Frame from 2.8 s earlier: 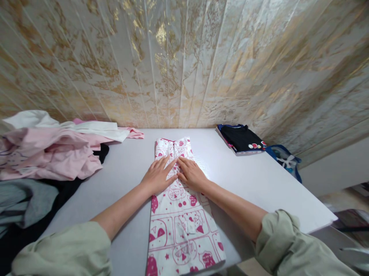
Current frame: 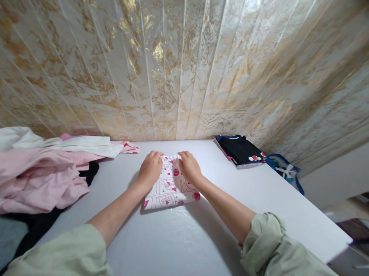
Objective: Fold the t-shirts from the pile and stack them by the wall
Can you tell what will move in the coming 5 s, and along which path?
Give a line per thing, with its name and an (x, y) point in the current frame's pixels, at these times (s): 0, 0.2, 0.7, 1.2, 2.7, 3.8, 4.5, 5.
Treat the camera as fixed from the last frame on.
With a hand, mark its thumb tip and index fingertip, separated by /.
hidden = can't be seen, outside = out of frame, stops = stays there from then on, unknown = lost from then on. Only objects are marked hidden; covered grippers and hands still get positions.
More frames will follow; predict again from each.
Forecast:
white t-shirt with pink cartoon print: (171, 184) (170, 181) (170, 181) (170, 181) (169, 181) (165, 206) (169, 190) (172, 192)
left hand: (159, 160)/(163, 156) (169, 171)/(171, 164) (170, 196)/(172, 183) (186, 238)/(187, 206) (178, 207)/(179, 190) (149, 198)/(157, 194) (166, 212)/(172, 200) (151, 182)/(153, 180)
right hand: (180, 161)/(176, 155) (172, 169)/(171, 160) (173, 169)/(174, 159) (173, 170)/(173, 160) (197, 196)/(192, 198) (186, 188)/(184, 185) (175, 195)/(172, 181) (188, 177)/(184, 177)

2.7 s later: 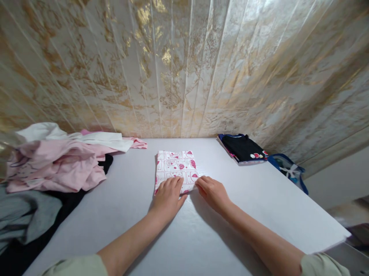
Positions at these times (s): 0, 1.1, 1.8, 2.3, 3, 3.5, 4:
white t-shirt with pink cartoon print: (176, 171) (172, 191) (176, 179) stops
left hand: (184, 194)/(185, 180) (159, 182)/(165, 181) (173, 194)/(178, 186) (160, 172)/(161, 171) (157, 166)/(157, 169) (161, 159)/(159, 162) (163, 159)/(160, 161)
right hand: (200, 185)/(196, 187) (191, 177)/(189, 175) (181, 183)/(178, 172) (193, 169)/(189, 169) (194, 162)/(195, 164) stops

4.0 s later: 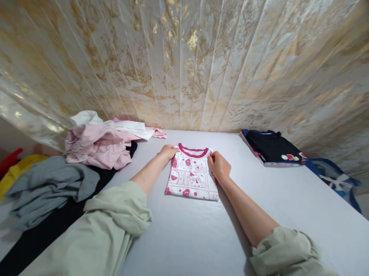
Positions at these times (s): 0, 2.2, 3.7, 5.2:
left hand: (180, 149)/(178, 152) (181, 148)/(178, 148) (170, 149)/(171, 150) (182, 206)/(185, 190)
right hand: (210, 156)/(211, 159) outside (200, 163)/(194, 163) (196, 205)/(191, 186)

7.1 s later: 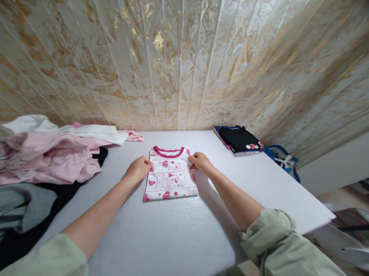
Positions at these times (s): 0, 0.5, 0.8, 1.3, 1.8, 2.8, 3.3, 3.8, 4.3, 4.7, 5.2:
white t-shirt with pink cartoon print: (170, 173) (169, 173) (168, 173) (168, 173) (168, 173) (168, 173) (168, 173) (168, 173) (168, 172) (165, 172) (151, 176)
left hand: (151, 163)/(149, 167) (149, 164)/(148, 166) (157, 160)/(156, 153) (164, 173)/(153, 161) (157, 176)/(148, 164) (157, 221)/(159, 197) (142, 204)/(150, 197) (143, 203)/(148, 201) (156, 209)/(162, 198) (167, 202)/(175, 201) (163, 194)/(165, 193)
right hand: (190, 157)/(192, 161) (188, 158)/(188, 155) (185, 158)/(185, 150) (174, 168)/(178, 157) (187, 184)/(186, 170) (193, 213)/(187, 192) (197, 208)/(188, 193) (198, 206)/(188, 194) (197, 193)/(192, 193) (187, 202)/(181, 205) (190, 185)/(181, 181)

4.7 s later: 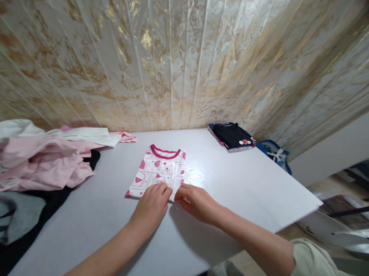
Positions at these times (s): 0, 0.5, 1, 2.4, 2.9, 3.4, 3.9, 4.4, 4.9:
white t-shirt with pink cartoon print: (160, 172) (146, 176) (146, 174) stops
left hand: (162, 201)/(171, 200) (158, 194)/(160, 192) (165, 175)/(163, 180) (168, 181)/(166, 180) (161, 170)/(157, 176) (150, 165)/(150, 167) (144, 164)/(144, 164) (136, 160)/(136, 159) (132, 160)/(132, 158)
right hand: (182, 200)/(176, 203) (185, 183)/(176, 179) (183, 168)/(180, 166) (187, 182)/(181, 183) (181, 177)/(177, 177) (181, 177)/(178, 177) (172, 166)/(171, 167) (171, 167)/(167, 166) (174, 167)/(168, 160)

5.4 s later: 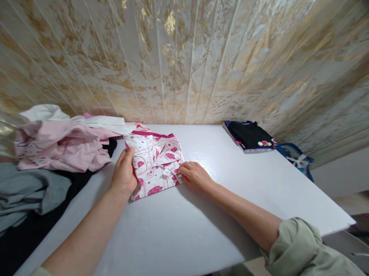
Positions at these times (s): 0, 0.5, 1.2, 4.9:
left hand: (136, 147)/(136, 148) (138, 141)/(138, 143) (141, 143)/(141, 144) (155, 155)/(157, 153)
right hand: (184, 177)/(178, 177) (182, 158)/(178, 153) (181, 182)/(175, 181) (171, 149)/(169, 149)

